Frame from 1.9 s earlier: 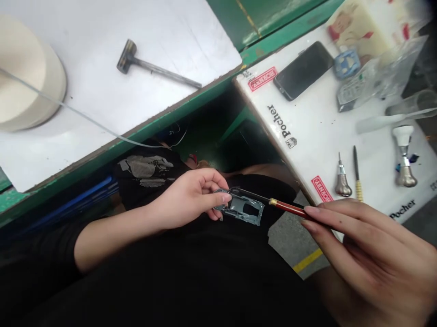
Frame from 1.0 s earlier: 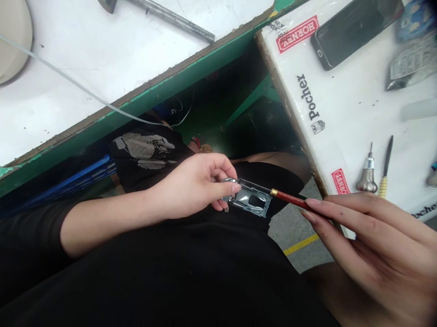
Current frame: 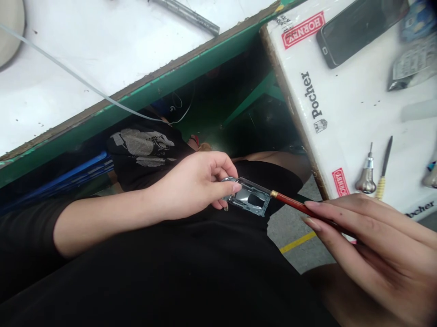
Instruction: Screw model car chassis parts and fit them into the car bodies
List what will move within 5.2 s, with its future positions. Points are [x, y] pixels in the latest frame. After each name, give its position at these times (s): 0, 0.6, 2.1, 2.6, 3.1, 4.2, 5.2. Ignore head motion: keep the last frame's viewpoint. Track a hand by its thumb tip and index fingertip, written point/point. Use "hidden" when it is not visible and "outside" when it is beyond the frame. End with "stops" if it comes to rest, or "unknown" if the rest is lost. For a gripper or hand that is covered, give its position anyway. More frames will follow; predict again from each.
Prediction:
grey-blue model car body: [247, 196] [247, 197] [257, 200] [251, 202] [247, 203] stops
red-handled flat file: [290, 201] [401, 162] hidden hidden [293, 208] stops
left hand: [245, 186]/[236, 184] [247, 187]/[235, 183] [257, 190]/[240, 182] [247, 190]/[238, 184] [245, 197]/[238, 192] stops
right hand: [310, 219]/[302, 207] [388, 177]/[408, 162] unknown

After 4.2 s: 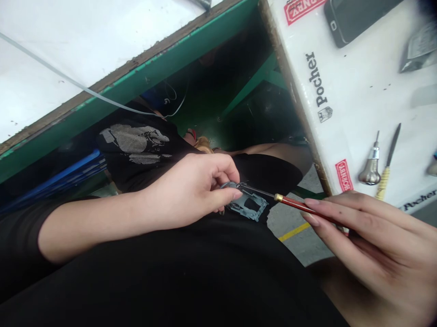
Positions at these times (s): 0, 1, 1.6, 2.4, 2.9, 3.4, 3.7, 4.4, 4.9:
grey-blue model car body: [244, 202] [245, 202] [245, 203] [245, 203] [245, 203] [245, 203] [244, 203] [247, 201] [257, 202]
red-handled flat file: [294, 203] [294, 205] [293, 205] [293, 205] [293, 206] [292, 205] [292, 205] [340, 179] [368, 164]

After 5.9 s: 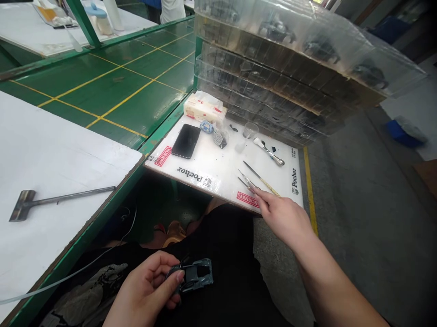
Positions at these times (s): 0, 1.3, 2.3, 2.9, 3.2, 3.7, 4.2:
grey-blue model car body: [193, 274] [248, 164] [266, 153] stops
red-handled flat file: [254, 192] [322, 183] [320, 188] [272, 215] [200, 252] outside outside
left hand: [192, 264]/[183, 270] [243, 161]/[240, 155] [268, 141]/[261, 137] [276, 189]/[263, 186] [159, 247]/[159, 237] [24, 316]/[46, 282] unknown
right hand: [258, 196]/[253, 190] [309, 191]/[310, 184] [303, 193]/[304, 185] [257, 235]/[262, 213] [209, 254]/[201, 234] [158, 299]/[124, 293] [147, 311]/[99, 326]

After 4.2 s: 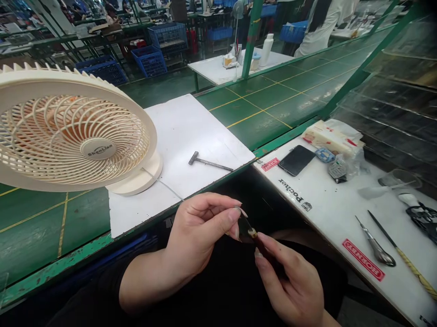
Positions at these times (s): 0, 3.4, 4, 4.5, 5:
red-handled flat file: [259, 242] [337, 210] stops
grey-blue model car body: hidden hidden hidden outside [215, 203]
right hand: [261, 253]/[257, 234] outside outside outside [207, 219]/[216, 211]

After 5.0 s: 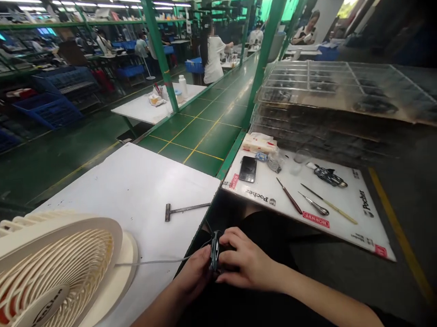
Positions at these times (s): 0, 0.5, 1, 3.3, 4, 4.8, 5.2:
red-handled flat file: [290, 196] [290, 196] [290, 196] [294, 188] [233, 250] stops
left hand: [213, 246]/[225, 251] [212, 248]/[214, 242] [224, 262]/[219, 246] [207, 250]/[208, 241] [208, 252]/[212, 249] [210, 249]/[213, 249] [213, 252]/[215, 236]
right hand: [217, 279]/[220, 263] [223, 274]/[219, 264] outside [294, 193]/[293, 194] [241, 255]/[233, 249] [242, 258]/[233, 251] [240, 259]/[230, 252]

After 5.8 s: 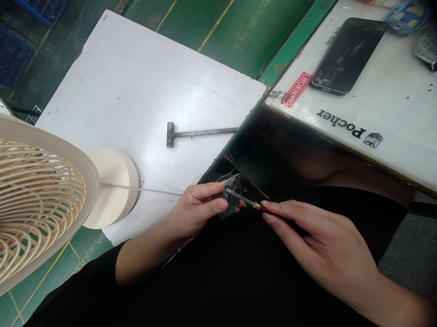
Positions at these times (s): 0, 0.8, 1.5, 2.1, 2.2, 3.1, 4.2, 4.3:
left hand: [228, 203]/[236, 182] [233, 207]/[245, 201] [228, 206]/[235, 189] [229, 204]/[235, 184] [230, 205]/[237, 186] stops
right hand: [270, 218]/[259, 207] [280, 223]/[263, 212] [276, 218]/[262, 206] [267, 217]/[257, 207] [267, 216]/[257, 207] stops

